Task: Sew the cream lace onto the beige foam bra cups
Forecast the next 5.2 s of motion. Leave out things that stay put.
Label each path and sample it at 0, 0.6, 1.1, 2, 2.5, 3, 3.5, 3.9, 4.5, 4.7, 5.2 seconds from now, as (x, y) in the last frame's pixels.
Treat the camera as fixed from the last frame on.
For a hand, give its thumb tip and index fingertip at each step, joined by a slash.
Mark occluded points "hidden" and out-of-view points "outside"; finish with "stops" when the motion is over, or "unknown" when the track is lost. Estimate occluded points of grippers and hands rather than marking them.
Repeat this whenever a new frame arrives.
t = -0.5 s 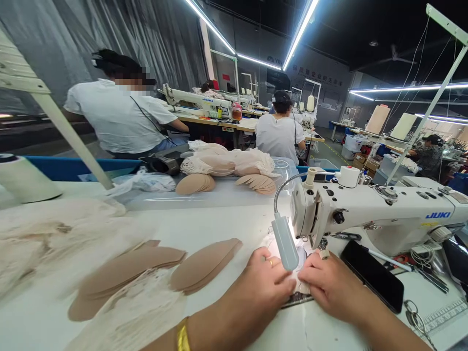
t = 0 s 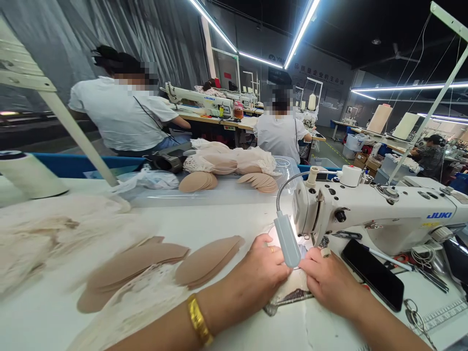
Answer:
cream lace piece with foam cup: (276, 244) (261, 239) stops
cream lace piece: (143, 307) (143, 307) outside outside outside outside outside outside (233, 269) (216, 261) (226, 267)
beige foam bra cup: hidden hidden hidden hidden (147, 270) (192, 275) (216, 258) (224, 348) (244, 276) (248, 285) (282, 281)
beige foam bra cup: hidden hidden hidden hidden hidden (117, 277) (136, 298) stops
right hand: (314, 273)/(307, 280) (318, 268)/(308, 275) (270, 331)/(256, 349) (259, 320)/(257, 331) (259, 302)/(266, 307) (257, 308)/(263, 300) (260, 308)/(261, 303) (269, 286)/(266, 295) (287, 291)/(280, 282) (281, 288)/(278, 299) (305, 280)/(294, 289)

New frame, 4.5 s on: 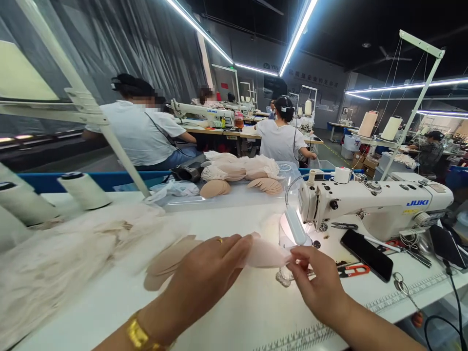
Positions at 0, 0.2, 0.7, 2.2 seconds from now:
cream lace piece: (254, 250) (239, 248) (246, 253) (254, 239)
beige foam bra cup: (263, 253) (264, 266) (291, 264) (288, 252)
right hand: (295, 264)/(290, 257) (290, 268)/(289, 276) (310, 263)/(301, 271) (318, 261)/(308, 266)

